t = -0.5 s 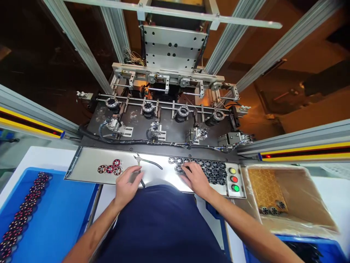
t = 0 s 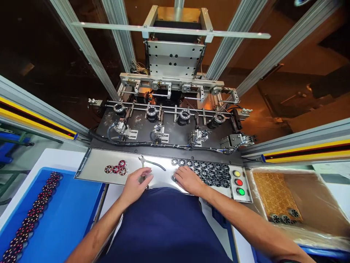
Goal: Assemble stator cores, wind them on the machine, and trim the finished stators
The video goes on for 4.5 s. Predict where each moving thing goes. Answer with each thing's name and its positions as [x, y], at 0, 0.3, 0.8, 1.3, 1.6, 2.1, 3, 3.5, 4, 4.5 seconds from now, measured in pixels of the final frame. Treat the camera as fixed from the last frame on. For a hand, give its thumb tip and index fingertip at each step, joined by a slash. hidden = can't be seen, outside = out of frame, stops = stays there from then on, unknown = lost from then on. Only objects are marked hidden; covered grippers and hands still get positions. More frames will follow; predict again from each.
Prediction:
black and silver stator core: [176, 177] [155, 176] [139, 177] [155, 184] [188, 108] [185, 114] stops
black and silver stator core: hidden hidden hidden hidden [202, 177] [202, 177] [202, 177] [203, 178] [191, 186] [163, 184]
left hand: [152, 176]/[151, 169] [151, 178]/[156, 166] [138, 181]/[140, 169] [153, 193]/[154, 179] [142, 163]/[137, 154] [145, 161]/[141, 158] [140, 167]/[137, 163] [157, 176]/[155, 170] [165, 182]/[164, 174] [159, 185]/[166, 164]
right hand: [175, 178]/[175, 178] [157, 179]/[154, 174] [149, 181]/[141, 172] [163, 189]/[159, 192] [185, 114]/[183, 119] [187, 114]/[186, 118] [199, 119]/[184, 117] [209, 170]/[206, 164] [192, 188]/[194, 186] [166, 191]/[163, 180]

